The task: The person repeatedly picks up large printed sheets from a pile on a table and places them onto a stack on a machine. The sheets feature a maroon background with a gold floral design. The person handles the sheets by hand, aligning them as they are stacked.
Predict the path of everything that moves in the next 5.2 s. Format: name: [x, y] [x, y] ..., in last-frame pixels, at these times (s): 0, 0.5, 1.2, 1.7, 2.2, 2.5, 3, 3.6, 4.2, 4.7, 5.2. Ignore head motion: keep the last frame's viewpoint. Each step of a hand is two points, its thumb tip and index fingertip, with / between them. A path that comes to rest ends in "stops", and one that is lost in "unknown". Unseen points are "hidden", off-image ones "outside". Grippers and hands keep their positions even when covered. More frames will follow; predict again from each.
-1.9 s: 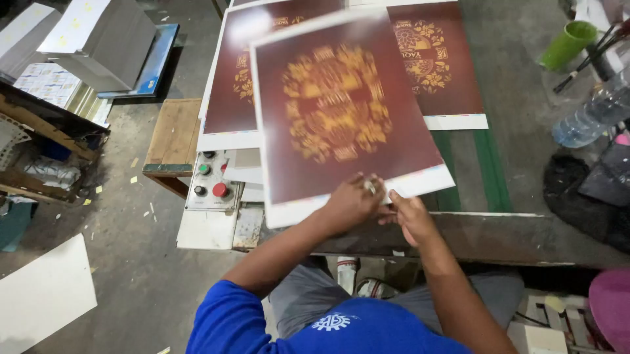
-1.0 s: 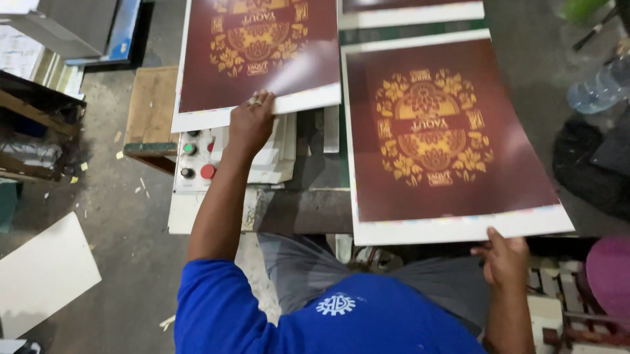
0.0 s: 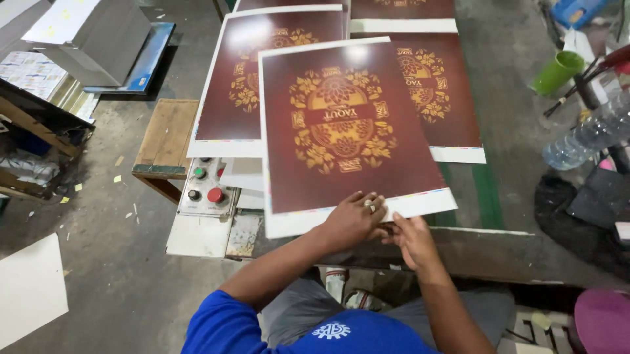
maroon sheet with gold floral print: [342, 115] [421, 156] [418, 137] [413, 95] [413, 95] [413, 95] [413, 95] hidden hidden hidden hidden
maroon sheet with gold floral print: [251, 71] [273, 66] [272, 63] [279, 91] [365, 141] [418, 165] [423, 165] [410, 66] stops
maroon sheet with gold floral print: hidden hidden hidden [218, 70] [218, 70] [218, 70] [292, 76] [284, 95] [353, 136] [427, 157] [420, 163]
maroon sheet with gold floral print: hidden hidden hidden hidden hidden hidden hidden hidden [252, 88] [271, 78] [268, 65]
left hand: [382, 231]/[384, 205] [289, 150]/[286, 128] [291, 140]/[284, 121] [305, 150]/[302, 133] [331, 165]/[319, 150] [294, 154]/[286, 128] [290, 138]/[284, 132] [287, 144]/[290, 131] [354, 190]/[348, 176] [292, 156]/[293, 136] [285, 143]/[278, 115]
right hand: [395, 217]/[388, 209] [485, 268]/[489, 259] [461, 237]/[463, 231] [437, 222]/[434, 214] [447, 244]/[447, 235] [492, 278]/[491, 270] [479, 279]/[482, 269] [463, 230]/[456, 228] [432, 235]/[429, 230] [495, 272]/[497, 266] [479, 265]/[480, 260]

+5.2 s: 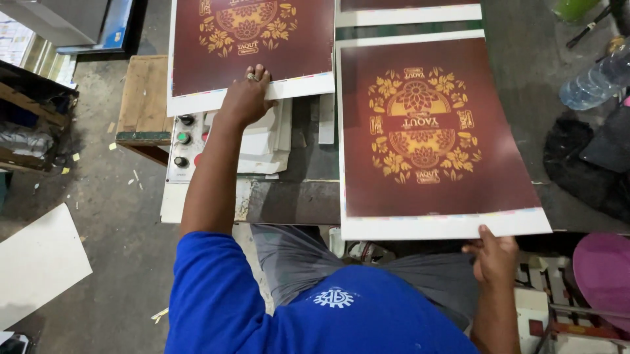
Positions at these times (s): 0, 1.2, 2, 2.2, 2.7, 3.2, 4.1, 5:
maroon sheet with gold floral print: [423, 123] outside outside hidden hidden hidden hidden hidden
maroon sheet with gold floral print: [248, 10] [397, 98] [411, 110] [410, 91] outside outside outside hidden
maroon sheet with gold floral print: hidden [244, 9] [242, 15] [242, 8] [278, 27] [392, 93] [415, 118] outside
maroon sheet with gold floral print: hidden hidden hidden hidden [177, 44] [177, 44] [235, 17] [319, 84]
left hand: [275, 104]/[266, 72] [308, 121]/[291, 88] [281, 91]/[271, 75] [279, 85]/[270, 69] [318, 129]/[316, 111] [307, 117]/[304, 110] [274, 97]/[263, 75] [377, 201]/[379, 178]
right hand: [482, 225]/[484, 220] [461, 209]/[467, 197] [474, 225]/[475, 221] [465, 195]/[464, 191] [440, 201]/[439, 188] [451, 208]/[451, 203] [470, 223]/[467, 221] [406, 193]/[402, 181]

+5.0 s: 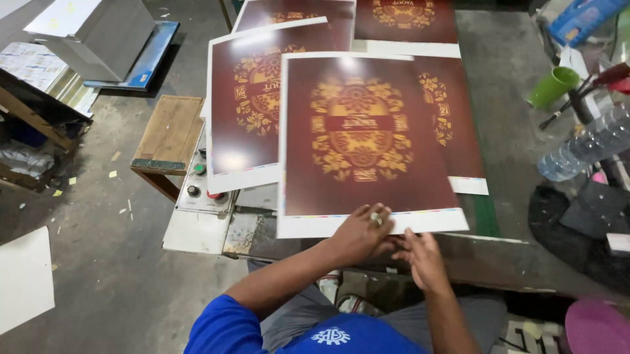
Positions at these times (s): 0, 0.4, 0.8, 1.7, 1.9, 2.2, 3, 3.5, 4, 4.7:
maroon sheet with gold floral print: [359, 125] [421, 155] [440, 192] [420, 137] [419, 119] [415, 53] [415, 53] [415, 53] hidden hidden
maroon sheet with gold floral print: [261, 88] [273, 90] [260, 73] [268, 92] [264, 92] [309, 101] [426, 157] [420, 157] [417, 117] [417, 117]
maroon sheet with gold floral print: hidden hidden hidden hidden [324, 137] [324, 137] [261, 78] [276, 97] [298, 107] [403, 151]
left hand: [385, 238]/[388, 215] [317, 173]/[306, 146] [281, 136]/[284, 123] [283, 166]/[285, 157] [276, 155]/[279, 146] [335, 202]/[339, 188] [281, 167]/[279, 146] [283, 168]/[281, 159] [304, 201]/[315, 179] [328, 142]/[310, 112]
right hand: [409, 234]/[405, 223] [478, 270]/[478, 260] [499, 306]/[496, 298] [455, 224]/[455, 218] [454, 198]/[449, 194] [402, 227]/[400, 213] [494, 276]/[497, 265] [468, 257]/[471, 251] [441, 227]/[448, 217] [462, 265]/[464, 257]

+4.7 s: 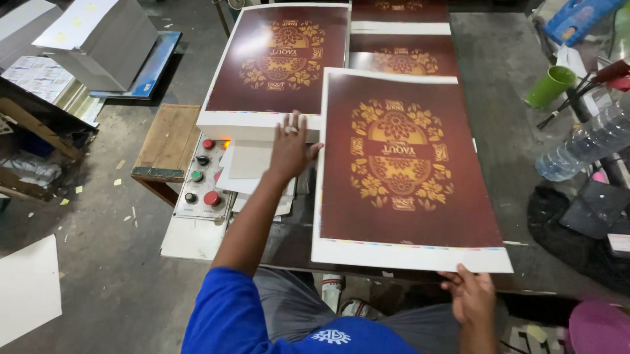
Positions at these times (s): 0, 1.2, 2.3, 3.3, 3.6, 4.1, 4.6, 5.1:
maroon sheet with gold floral print: [399, 152] [413, 131] [405, 78] hidden hidden hidden hidden hidden
maroon sheet with gold floral print: [282, 54] [324, 97] [460, 177] [456, 132] [456, 132] [456, 132] [456, 132] hidden
maroon sheet with gold floral print: hidden [237, 71] [237, 71] [320, 107] [356, 139] [404, 169] [423, 185] [413, 155]
maroon sheet with gold floral print: hidden hidden hidden [290, 56] [290, 56] [290, 56] [288, 56] [307, 93]
left hand: [322, 145]/[304, 117] [299, 172]/[298, 163] [306, 144]/[290, 114] [322, 184]/[320, 179] [387, 252]/[379, 242] [318, 128]/[306, 102] [297, 104]/[297, 107] [322, 160]/[315, 165]
right hand: [461, 266]/[462, 258] [467, 226]/[476, 221] [488, 289]/[496, 280] [458, 231]/[462, 225] [392, 252]/[387, 239] [474, 279]/[480, 270] [485, 294]/[488, 290] [469, 242]/[466, 239]

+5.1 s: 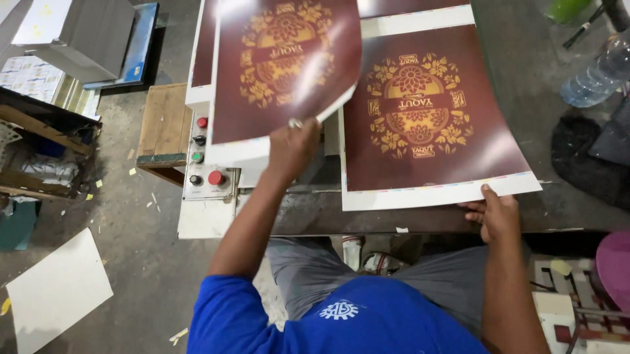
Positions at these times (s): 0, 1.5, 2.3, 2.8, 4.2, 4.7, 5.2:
maroon sheet with gold floral print: [285, 51] [435, 139] [418, 88] [405, 33] hidden hidden hidden
maroon sheet with gold floral print: [204, 44] [204, 44] [204, 44] [262, 3] [261, 22] [265, 51] [337, 55]
maroon sheet with gold floral print: hidden hidden hidden hidden [422, 99] [415, 59] [419, 8]
left hand: [316, 124]/[311, 131] [318, 341]/[400, 328] [321, 93]/[300, 63] [304, 89]/[289, 79] [283, 96]/[283, 84] [313, 139]/[311, 132] [391, 184]/[391, 169]
right hand: [485, 188]/[482, 186] [524, 243]/[530, 233] [492, 170]/[498, 164] [464, 159]/[469, 148] [491, 194]/[495, 187] [463, 138]/[458, 138] [408, 178]/[403, 170]

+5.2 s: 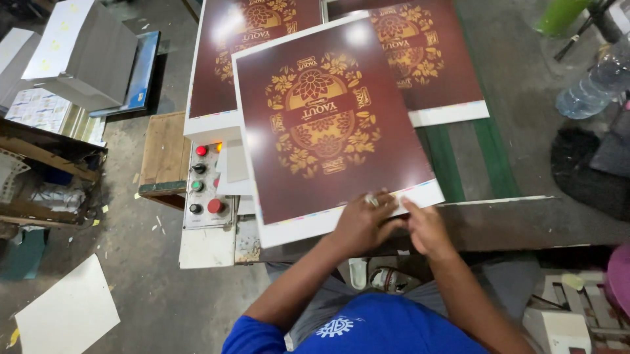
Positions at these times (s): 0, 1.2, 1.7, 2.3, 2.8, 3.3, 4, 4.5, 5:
maroon sheet with gold floral print: [320, 110] [400, 125] [363, 87] [363, 87] [363, 87] hidden hidden hidden hidden
maroon sheet with gold floral print: [256, 29] [255, 58] [294, 107] [412, 131] [426, 154] [397, 118] [376, 73] [376, 73] hidden
maroon sheet with gold floral print: hidden hidden [207, 78] [207, 78] [254, 71] [248, 75] [312, 144] [429, 136] [410, 132]
left hand: [389, 214]/[388, 198] [283, 124]/[279, 124] [348, 190]/[345, 180] [305, 129]/[294, 114] [289, 122]/[279, 119] [285, 120]/[279, 123] [387, 231]/[381, 215] [307, 132]/[277, 107] [292, 117]/[274, 97]
right hand: [408, 202]/[403, 194] [493, 194]/[498, 187] [433, 215]/[429, 199] [499, 236]/[500, 230] [514, 253]/[515, 249] [471, 196]/[469, 192] [418, 226]/[410, 225] [518, 246]/[516, 239] [502, 234]/[502, 228]

